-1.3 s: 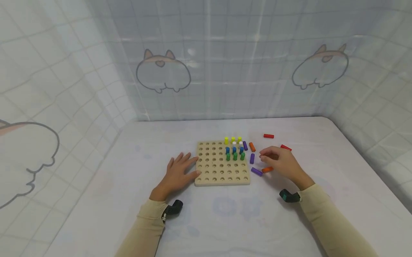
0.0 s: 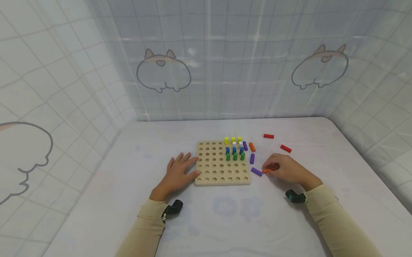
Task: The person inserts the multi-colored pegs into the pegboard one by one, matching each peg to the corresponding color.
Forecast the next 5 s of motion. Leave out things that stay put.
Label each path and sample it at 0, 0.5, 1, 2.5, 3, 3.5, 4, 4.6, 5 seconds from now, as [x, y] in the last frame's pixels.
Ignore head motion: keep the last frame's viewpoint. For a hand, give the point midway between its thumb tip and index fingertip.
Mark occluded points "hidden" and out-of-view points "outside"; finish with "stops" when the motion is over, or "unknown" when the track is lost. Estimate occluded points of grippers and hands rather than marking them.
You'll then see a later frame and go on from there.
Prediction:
orange peg: [266, 170] [265, 162] [258, 157] [245, 160] stops
right hand: [260, 172] [259, 166] [251, 160] [239, 161] [240, 162] [241, 161] [251, 153] [251, 146] [247, 146]

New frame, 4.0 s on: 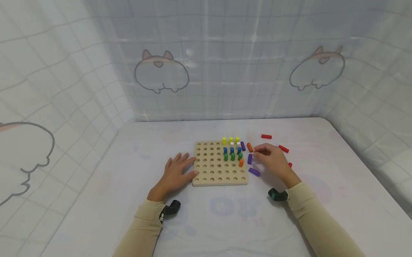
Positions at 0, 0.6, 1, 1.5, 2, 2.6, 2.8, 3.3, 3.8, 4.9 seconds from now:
orange peg: [250, 147] [250, 147] [250, 147] [249, 146] [251, 146] [250, 144] [248, 146] [245, 148] [241, 151] [235, 159]
right hand: [249, 153] [248, 146] [245, 146] [245, 148] [245, 147] [245, 142] [244, 144] [240, 146] [234, 151] [229, 160]

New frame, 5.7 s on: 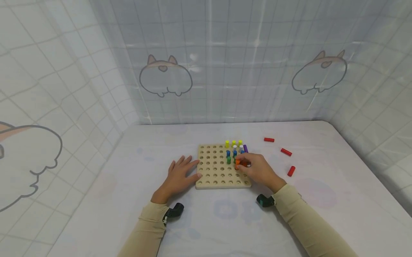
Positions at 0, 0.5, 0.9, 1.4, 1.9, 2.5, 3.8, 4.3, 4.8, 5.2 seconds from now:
purple peg: [257, 175] [257, 175] [257, 175] [257, 175] [257, 175] [255, 173] [253, 169] [251, 169] stops
right hand: [231, 165] [231, 165] [232, 164] [248, 161] [250, 173] [249, 175] [247, 168] [245, 169] stops

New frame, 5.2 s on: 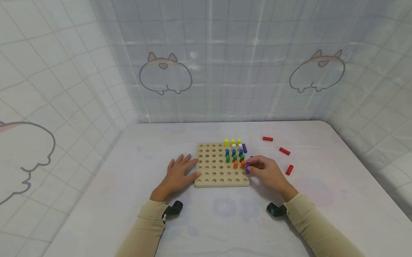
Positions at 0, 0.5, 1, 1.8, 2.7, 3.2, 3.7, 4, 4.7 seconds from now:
right hand: [242, 167] [242, 168] [241, 168] [240, 169] [252, 156] [248, 156] [246, 159] stops

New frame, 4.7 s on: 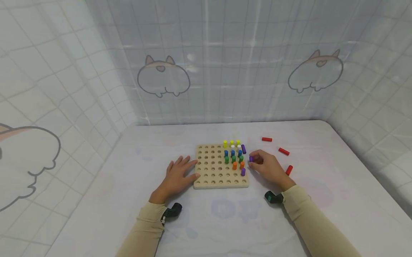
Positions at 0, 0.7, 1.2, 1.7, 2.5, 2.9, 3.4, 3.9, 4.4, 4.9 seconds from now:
purple peg: [252, 159] [253, 155] [251, 154] [247, 153] [240, 159] [238, 162] [237, 164] [235, 168] stops
right hand: [244, 161] [246, 156] [244, 155] [241, 154] [233, 160] [232, 163] [230, 166] [229, 170] stops

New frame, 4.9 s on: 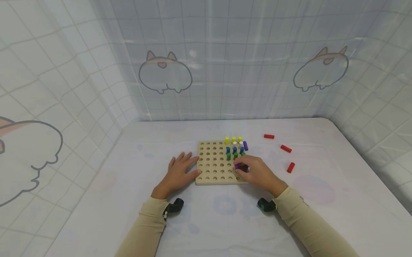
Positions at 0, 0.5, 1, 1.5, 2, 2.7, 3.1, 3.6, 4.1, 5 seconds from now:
right hand: [229, 170] [230, 169] [243, 153] [247, 144] [244, 142] [239, 146] [239, 146] [239, 147] [241, 148] [243, 149]

